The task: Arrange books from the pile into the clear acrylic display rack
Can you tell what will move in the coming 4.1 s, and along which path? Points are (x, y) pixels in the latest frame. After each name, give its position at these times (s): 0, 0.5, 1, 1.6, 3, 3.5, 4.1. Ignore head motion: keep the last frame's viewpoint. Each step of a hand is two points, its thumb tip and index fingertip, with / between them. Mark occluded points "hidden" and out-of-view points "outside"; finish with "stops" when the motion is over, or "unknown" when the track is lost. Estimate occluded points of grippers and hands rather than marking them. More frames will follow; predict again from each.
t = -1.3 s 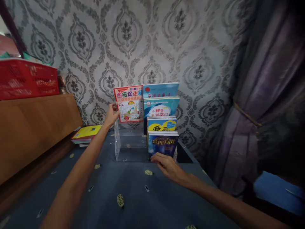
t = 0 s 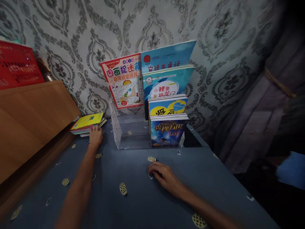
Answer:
yellow workbook with red edge: (88, 121) (88, 121) (87, 123) (84, 126) (80, 137) (75, 140) (74, 160)
left hand: (101, 133)/(102, 129) (96, 130)/(97, 128) (93, 130)/(93, 126) (84, 137)/(84, 130) (83, 153)/(84, 144) (74, 156)/(75, 146) (82, 173)/(83, 169)

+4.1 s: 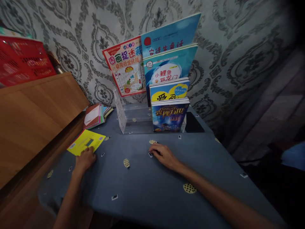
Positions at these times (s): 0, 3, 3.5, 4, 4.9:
yellow workbook with red edge: (87, 142) (114, 158) (114, 156) (114, 157) (141, 158)
left hand: (94, 151)/(95, 149) (108, 149)/(105, 144) (104, 151)/(103, 146) (105, 151)/(105, 146) (145, 152)/(150, 143)

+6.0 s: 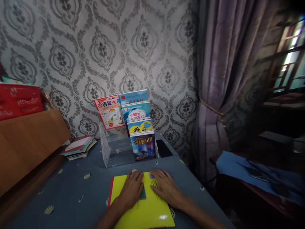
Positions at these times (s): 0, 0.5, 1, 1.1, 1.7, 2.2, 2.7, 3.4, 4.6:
yellow workbook with red edge: (139, 197) (141, 196) (140, 198) (139, 199) (140, 198) (141, 198) (143, 201) (145, 193) (144, 189)
left hand: (141, 183)/(144, 175) (144, 182)/(146, 175) (143, 183)/(145, 175) (143, 183)/(145, 175) (143, 183)/(145, 175) (145, 183)/(146, 176) (152, 190)/(153, 180) (156, 190)/(156, 179) (129, 172)/(131, 169)
right hand: (153, 187)/(148, 174) (156, 180)/(151, 175) (156, 180)/(155, 172) (156, 180)/(156, 172) (157, 180)/(155, 170) (158, 183)/(154, 175) (172, 211)/(168, 198) outside/(167, 221) (157, 203)/(152, 197)

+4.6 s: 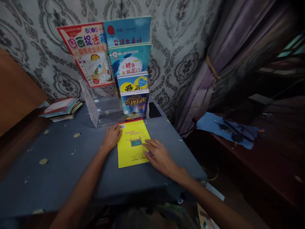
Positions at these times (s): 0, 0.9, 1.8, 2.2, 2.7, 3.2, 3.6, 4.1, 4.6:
left hand: (120, 131)/(122, 128) (120, 131)/(122, 127) (131, 128)/(133, 125) (142, 130)/(144, 125) (147, 144)/(151, 140) (152, 165)/(159, 160) (125, 130)/(128, 127) (116, 128)/(122, 125) (117, 129)/(122, 125)
right hand: (145, 151)/(141, 147) (132, 128)/(129, 123) (144, 121)/(138, 117) (145, 122)/(138, 119) (144, 123)/(138, 119) (144, 123)/(138, 119) (144, 124)/(138, 120) (125, 134)/(121, 133) (120, 151)/(114, 151)

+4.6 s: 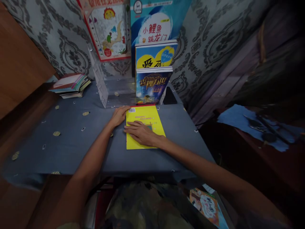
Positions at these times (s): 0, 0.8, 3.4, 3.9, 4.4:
right hand: (129, 134)/(123, 133) (141, 160)/(133, 149) unknown

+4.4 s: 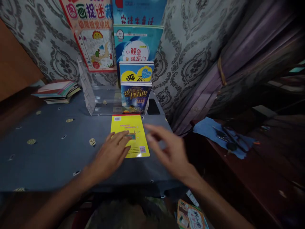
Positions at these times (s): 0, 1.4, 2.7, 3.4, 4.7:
yellow workbook with red edge: (129, 135) (129, 154) (128, 117) (127, 136) (114, 140)
left hand: (128, 147)/(132, 138) (112, 184)/(127, 175) (112, 116)/(114, 114) (115, 130)/(114, 123) (137, 132)/(132, 130)
right hand: (143, 146)/(138, 132) (150, 189)/(141, 183) (146, 129)/(144, 131) (139, 136)/(143, 138) (128, 154)/(129, 155)

